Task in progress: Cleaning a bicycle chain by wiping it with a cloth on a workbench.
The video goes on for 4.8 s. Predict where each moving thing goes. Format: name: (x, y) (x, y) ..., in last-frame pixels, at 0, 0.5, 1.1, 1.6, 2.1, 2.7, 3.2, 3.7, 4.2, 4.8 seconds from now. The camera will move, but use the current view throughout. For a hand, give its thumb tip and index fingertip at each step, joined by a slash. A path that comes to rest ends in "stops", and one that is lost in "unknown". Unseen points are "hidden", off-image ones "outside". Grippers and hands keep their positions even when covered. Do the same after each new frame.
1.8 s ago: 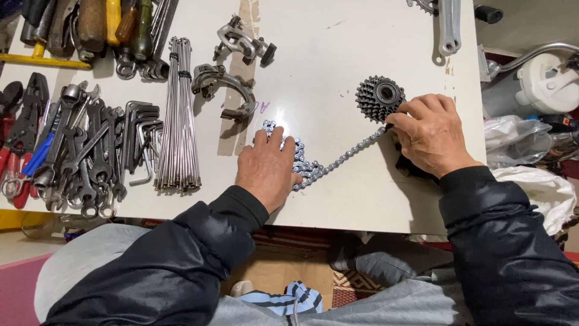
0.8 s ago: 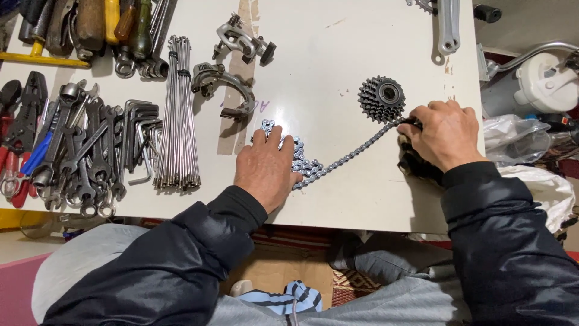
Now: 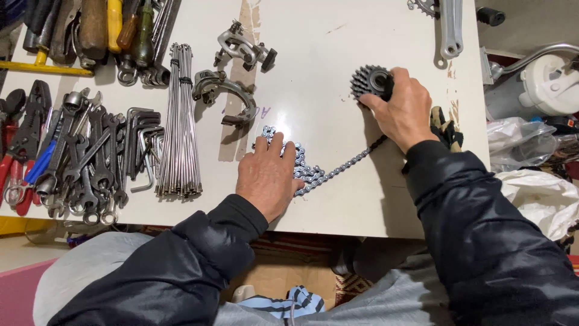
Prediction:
silver bicycle chain: (311, 176) (311, 176) (313, 176) (308, 177) (301, 166) (300, 167) (309, 177) (310, 175) (311, 173) (318, 172)
black and tan cloth: (444, 134) (444, 134) (406, 145) (338, 167) (317, 181) (327, 175) (362, 172) (376, 170) (400, 173) (402, 176)
dark metal freewheel sprocket: (373, 83) (328, 60) stops
left hand: (299, 183)/(290, 148) (303, 183)/(288, 147) (301, 185)/(289, 149) (297, 182)/(288, 148) (289, 177)/(288, 148) (296, 179)/(288, 149) (298, 183)/(288, 151) (299, 184)/(287, 151) (303, 181)/(287, 152) (317, 187)/(311, 166)
right hand: (365, 97)/(394, 74) (383, 127)/(402, 92) (420, 157)/(416, 129) (349, 180)/(343, 158) (319, 196)/(314, 175) (330, 189)/(317, 174) (387, 165)/(385, 146) (395, 181)/(392, 160) (396, 167)/(407, 148) (403, 166)/(416, 158)

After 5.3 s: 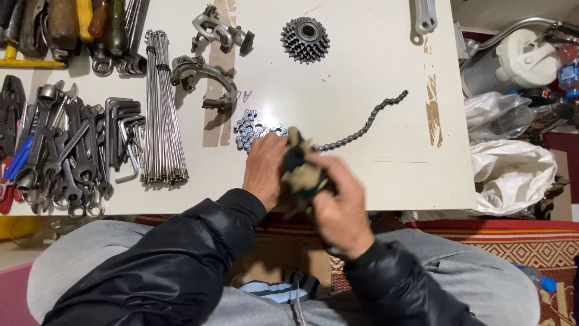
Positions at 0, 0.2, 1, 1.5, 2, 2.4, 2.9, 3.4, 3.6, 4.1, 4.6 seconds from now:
silver bicycle chain: (279, 132) (302, 153) (247, 134) (305, 155) (315, 154) (244, 134) (243, 134) (314, 154) (243, 134) (316, 156) (318, 156)
black and tan cloth: (300, 172) (267, 230) (338, 146) (368, 134) (353, 139) (341, 142) (328, 149) (353, 140) (338, 146) (369, 135) (344, 154)
left hand: (295, 159)/(292, 160) (306, 162)/(300, 167) (301, 163)/(297, 147) (301, 160)/(296, 145) (307, 160)/(305, 158) (304, 162)/(302, 158) (303, 162)/(302, 157) (308, 160)/(306, 159) stops
right hand: (316, 188)/(306, 157) (280, 240)/(268, 215) (322, 166)/(322, 145) (374, 145)/(377, 128) (363, 150)/(363, 129) (325, 166)/(321, 147) (326, 170)/(319, 149) (355, 152)/(354, 133) (336, 163)/(324, 146) (364, 144)/(363, 131) (346, 171)/(338, 158)

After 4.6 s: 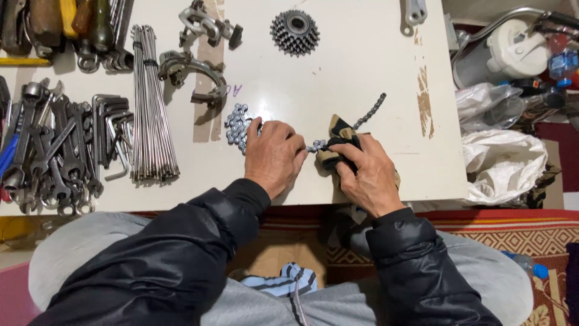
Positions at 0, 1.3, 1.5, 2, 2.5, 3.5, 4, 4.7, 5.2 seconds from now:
silver bicycle chain: (313, 147) (250, 136) (250, 136) (248, 135) (247, 134) (247, 134) (248, 134) (245, 131) (253, 137)
black and tan cloth: (339, 144) (340, 136) (341, 135) (339, 145) (341, 142) (375, 128) (355, 133) (375, 131) (349, 144)
left hand: (304, 150)/(299, 147) (316, 166)/(310, 159) (318, 165)/(310, 162) (312, 162)/(307, 159) (314, 164)/(306, 160) (316, 165)/(307, 161) (315, 164)/(307, 161) (309, 167)/(303, 162) (318, 161)/(317, 156)
right hand: (341, 161)/(333, 148) (335, 159)/(331, 139) (336, 152)/(335, 144) (327, 164)/(322, 151) (337, 158)/(326, 144) (377, 141)/(372, 125) (356, 151)/(352, 137) (375, 141)/(372, 126) (345, 163)/(341, 146)

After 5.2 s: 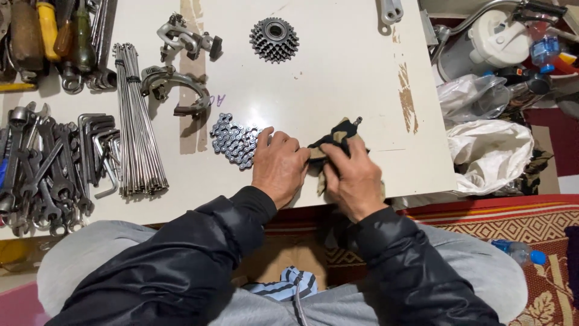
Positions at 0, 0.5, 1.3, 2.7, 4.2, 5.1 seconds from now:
black and tan cloth: (333, 145) (326, 142) (342, 134) (345, 128) (374, 123) (354, 136)
right hand: (330, 164)/(325, 148) (325, 158)/(316, 146) (341, 143)/(340, 129) (345, 136)/(345, 123) (379, 126)/(381, 115) (359, 138)/(357, 123)

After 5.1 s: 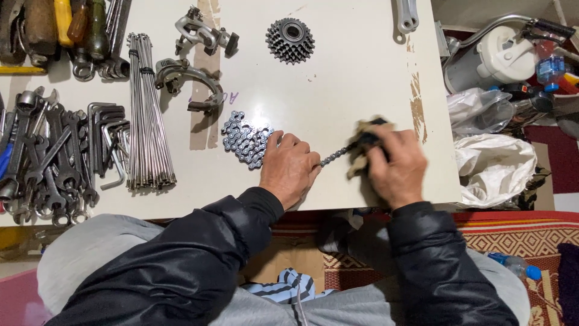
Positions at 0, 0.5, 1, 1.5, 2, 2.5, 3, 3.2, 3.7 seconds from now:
silver bicycle chain: (250, 144) (249, 144) (250, 144) (247, 144) (261, 136) (254, 136) (284, 162) stops
black and tan cloth: (366, 142) (391, 136) (380, 136) (395, 138) (333, 155) (352, 151) (393, 136) (397, 138) (415, 156)
left hand: (319, 169)/(314, 167) (319, 168)/(315, 166) (318, 169)/(312, 167) (317, 173)/(315, 157) (291, 181)/(290, 163) (296, 181)/(297, 164) (262, 183)/(262, 134) (253, 179)/(261, 132) (254, 170)/(254, 140)
right hand: (370, 144)/(370, 130) (398, 141)/(399, 126) (382, 139)/(383, 126) (401, 135)/(400, 117) (338, 171)/(325, 159) (354, 165)/(345, 148) (401, 140)/(402, 122) (403, 150)/(406, 117) (321, 160)/(319, 157)

